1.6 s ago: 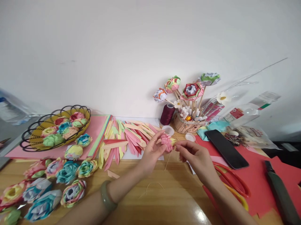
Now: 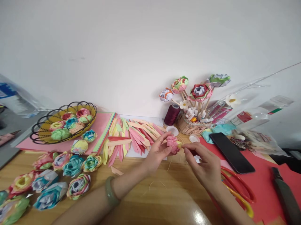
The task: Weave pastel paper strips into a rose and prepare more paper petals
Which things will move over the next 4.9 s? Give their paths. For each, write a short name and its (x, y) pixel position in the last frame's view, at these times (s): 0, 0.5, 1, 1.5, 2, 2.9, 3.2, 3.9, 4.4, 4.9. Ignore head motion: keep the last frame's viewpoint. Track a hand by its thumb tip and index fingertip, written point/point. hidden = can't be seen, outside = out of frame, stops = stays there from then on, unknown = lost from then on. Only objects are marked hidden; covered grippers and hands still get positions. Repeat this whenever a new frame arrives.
right hand: (185, 149)/(181, 148) (180, 147)/(179, 150) (180, 148)/(179, 151) (182, 151)/(180, 152) (181, 147)/(178, 149) (180, 150)/(177, 151) (180, 147)/(179, 153) (179, 146)/(178, 152) (179, 147)/(181, 155) (179, 147)/(180, 154)

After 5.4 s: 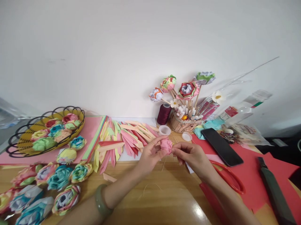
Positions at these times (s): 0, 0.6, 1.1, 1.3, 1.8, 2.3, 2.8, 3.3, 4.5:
left hand: (168, 150)/(167, 137) (167, 148)/(166, 137) (167, 149)/(167, 138) (167, 150)/(166, 138) (167, 151)/(166, 138) (169, 152)/(170, 138) (169, 152)/(170, 136) (170, 152)/(170, 137) (161, 142)/(164, 134)
right hand: (170, 148)/(173, 155) (171, 148)/(169, 153) (172, 150)/(170, 154) (173, 149)/(169, 153) (172, 150)/(170, 155) (171, 152)/(174, 155) (171, 151)/(171, 154) (171, 151)/(171, 154) (183, 143)/(181, 146)

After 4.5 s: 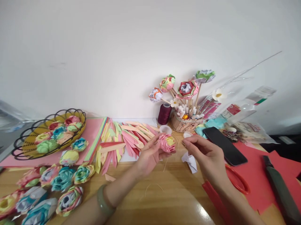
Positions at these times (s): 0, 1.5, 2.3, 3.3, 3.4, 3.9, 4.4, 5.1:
left hand: (161, 142)/(165, 134) (170, 155)/(167, 136) (167, 150)/(168, 138) stops
right hand: (184, 142)/(182, 146) (175, 147)/(175, 150) (180, 148)/(177, 148) (174, 148)/(173, 152) stops

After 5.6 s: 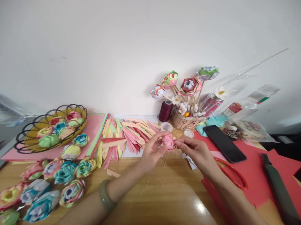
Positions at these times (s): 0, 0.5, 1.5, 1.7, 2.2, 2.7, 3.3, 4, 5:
left hand: (169, 146)/(168, 134) (168, 146)/(167, 134) (170, 146)/(169, 135) (170, 146)/(169, 135) (170, 147)/(170, 136) (170, 147)/(170, 136) (171, 149)/(171, 136) (171, 150)/(172, 138) (170, 150)/(173, 139)
right hand: (175, 142)/(174, 148) (176, 143)/(174, 149) (176, 144)/(174, 151) (176, 145)/(173, 151) (175, 145)/(174, 149) (175, 145)/(174, 151) (175, 145)/(174, 151) (175, 147)/(174, 152) (170, 149)/(174, 151)

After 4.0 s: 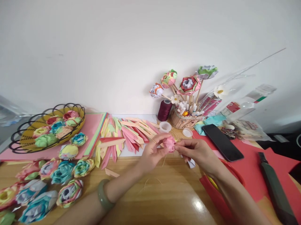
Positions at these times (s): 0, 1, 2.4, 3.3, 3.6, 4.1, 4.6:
left hand: (169, 148)/(171, 137) (169, 149)/(172, 137) (165, 141)/(167, 131) (166, 142)/(166, 131) stops

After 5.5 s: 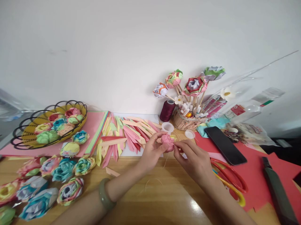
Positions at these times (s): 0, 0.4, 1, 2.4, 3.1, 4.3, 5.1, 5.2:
left hand: (170, 143)/(167, 134) (169, 143)/(167, 134) (167, 142)/(168, 133) (171, 146)/(167, 133) (171, 147)/(167, 133) (172, 149)/(170, 134) (171, 146)/(169, 133) (171, 146)/(169, 133)
right hand: (176, 146)/(173, 146) (180, 148)/(176, 146) (182, 150)/(178, 148) (175, 145)/(176, 148) (176, 146)/(177, 150) stops

